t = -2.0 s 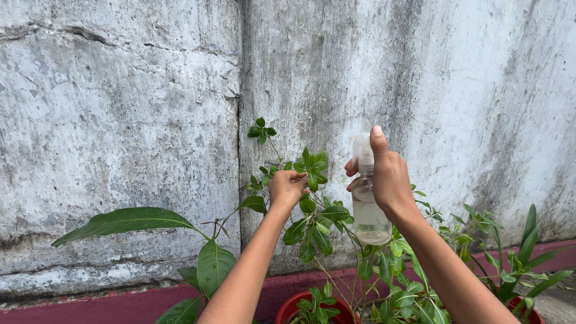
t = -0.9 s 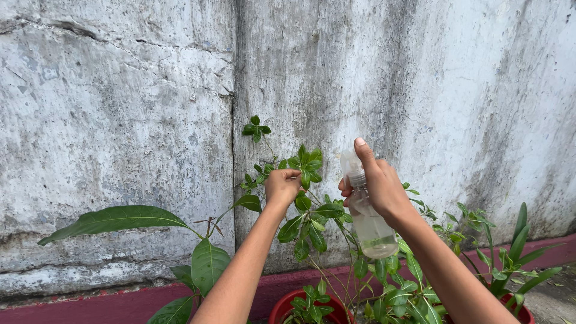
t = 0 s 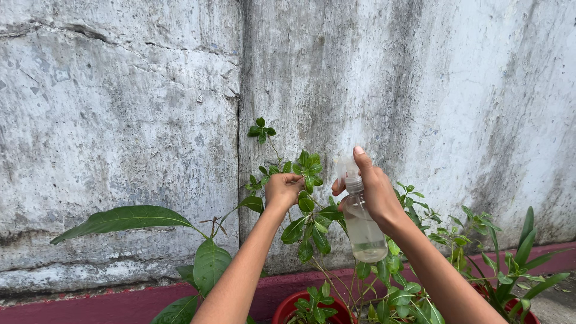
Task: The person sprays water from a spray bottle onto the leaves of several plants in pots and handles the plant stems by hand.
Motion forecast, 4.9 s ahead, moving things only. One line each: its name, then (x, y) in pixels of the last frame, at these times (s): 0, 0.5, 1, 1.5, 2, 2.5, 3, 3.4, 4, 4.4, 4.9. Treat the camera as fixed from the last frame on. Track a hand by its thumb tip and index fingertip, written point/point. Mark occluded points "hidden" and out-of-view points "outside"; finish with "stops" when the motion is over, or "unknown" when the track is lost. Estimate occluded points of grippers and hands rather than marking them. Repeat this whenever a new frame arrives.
clear plastic spray bottle: (361, 216) (378, 217) (416, 220) (455, 233) (445, 227) (417, 214) (410, 210) (404, 203) (390, 200) (386, 202) (390, 197)
left hand: (303, 181)/(303, 179) (298, 179)/(298, 180) (287, 185)/(291, 180) (286, 181)/(290, 174) (303, 166)/(307, 163) (316, 171)/(315, 173) (305, 168)/(308, 173) (310, 183)/(308, 181) (313, 194)/(317, 191) (317, 184)/(318, 179) (328, 173)/(322, 169)
right hand: (362, 149)/(339, 190) (379, 150)/(358, 191) (426, 154)/(390, 182) (461, 162)/(422, 192) (451, 155)/(416, 183) (419, 153)/(397, 183) (417, 156)/(390, 179) (407, 153)/(385, 175) (392, 152)/(369, 175) (385, 155)/(366, 177) (399, 150)/(376, 168)

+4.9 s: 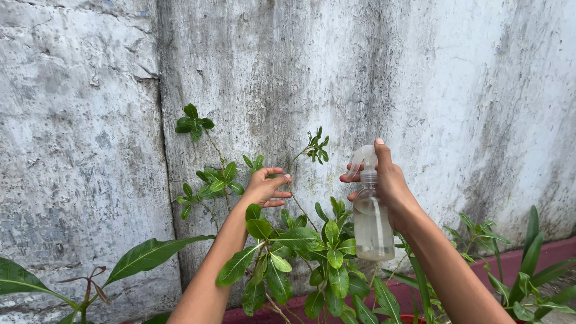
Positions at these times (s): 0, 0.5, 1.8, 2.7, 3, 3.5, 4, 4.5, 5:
clear plastic spray bottle: (371, 211) (364, 208) (373, 205) (369, 202) (370, 204) (377, 201) (378, 211) (375, 212) (366, 211)
right hand: (380, 141)/(350, 169) (389, 137)/(347, 165) (370, 125)/(344, 168) (391, 123)/(354, 163) (386, 124)/(350, 163) (389, 117)/(351, 156) (385, 130)/(350, 167) (388, 133)/(350, 171) (384, 131)/(345, 168)

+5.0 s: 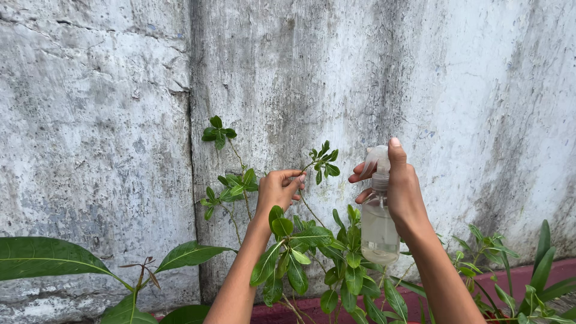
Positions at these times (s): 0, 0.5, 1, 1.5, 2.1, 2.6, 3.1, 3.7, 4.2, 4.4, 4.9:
clear plastic spray bottle: (379, 213) (374, 211) (374, 214) (374, 217) (372, 221) (373, 223) (381, 223) (376, 221) (384, 217) stops
right hand: (398, 142)/(360, 174) (395, 136)/(356, 168) (405, 137)/(362, 174) (407, 140)/(364, 177) (395, 147)/(353, 180) (388, 146)/(355, 185) (398, 149)/(365, 178) (385, 143)/(354, 184) (404, 141)/(370, 184) (394, 140)/(360, 182) (383, 143)/(359, 191)

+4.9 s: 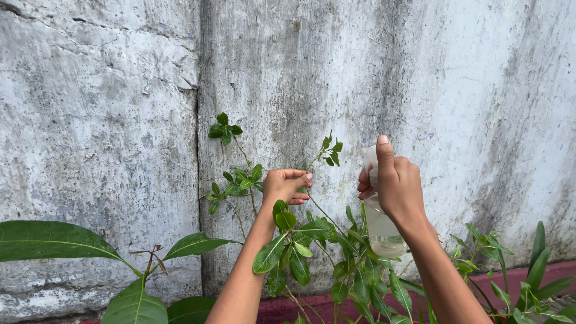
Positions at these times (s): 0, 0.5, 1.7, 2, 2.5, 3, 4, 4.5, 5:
right hand: (385, 136)/(362, 181) (390, 135)/(364, 177) (370, 157)/(354, 187) (380, 147)/(356, 181) (381, 142)/(354, 180) (392, 142)/(362, 178) (382, 144)/(358, 182) (392, 142)/(361, 181) (410, 136)/(371, 170)

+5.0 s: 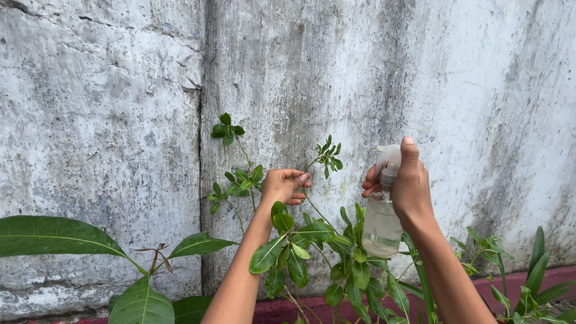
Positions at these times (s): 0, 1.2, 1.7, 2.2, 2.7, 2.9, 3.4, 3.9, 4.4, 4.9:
clear plastic spray bottle: (384, 207) (428, 213) (430, 214) (405, 202) (406, 206) (405, 205) (398, 211) (386, 210) (387, 222) (384, 221)
left hand: (306, 177)/(307, 177) (290, 161)/(291, 162) (296, 147)/(297, 149) (372, 146)/(364, 144) (366, 146)/(351, 137) (349, 158)/(331, 155) (296, 212)/(285, 210) (299, 249)/(288, 240) (297, 236)/(295, 227) (298, 234)/(300, 231)
right hand: (413, 138)/(374, 172) (448, 144)/(407, 173) (445, 144)/(406, 175) (432, 128)/(385, 158) (435, 134)/(389, 161) (446, 132)/(394, 158) (426, 135)/(378, 164) (413, 135)/(367, 163) (378, 152)/(353, 186) (375, 153)/(351, 186)

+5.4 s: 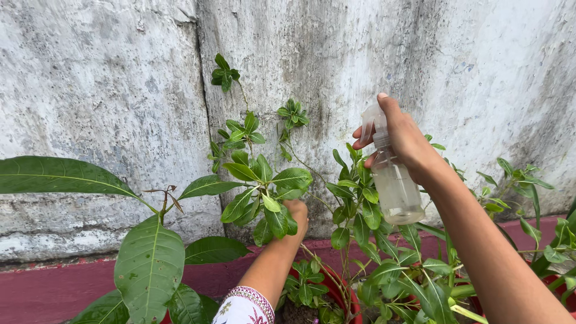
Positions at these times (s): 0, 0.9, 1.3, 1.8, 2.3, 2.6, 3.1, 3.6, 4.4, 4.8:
clear plastic spray bottle: (392, 171) (400, 179) (410, 184) (401, 187) (403, 186) (403, 180) (399, 190) (410, 191) (407, 183) (402, 186)
left hand: (299, 193)/(298, 192) (334, 168)/(323, 166) (337, 167)/(334, 178) (344, 169)/(338, 180) (337, 172)/(330, 173) (338, 172)/(331, 173) (331, 166)/(331, 171) (330, 165)/(334, 170) (336, 172)/(324, 177) (336, 170)/(325, 173)
right hand: (384, 96)/(358, 136) (378, 100)/(361, 148) (397, 104)/(377, 152) (380, 108)/(370, 158) (389, 106)/(370, 150) (402, 101)/(377, 147) (372, 115)/(360, 158) (385, 115)/(377, 162) (411, 105)/(388, 152) (391, 106)/(374, 156)

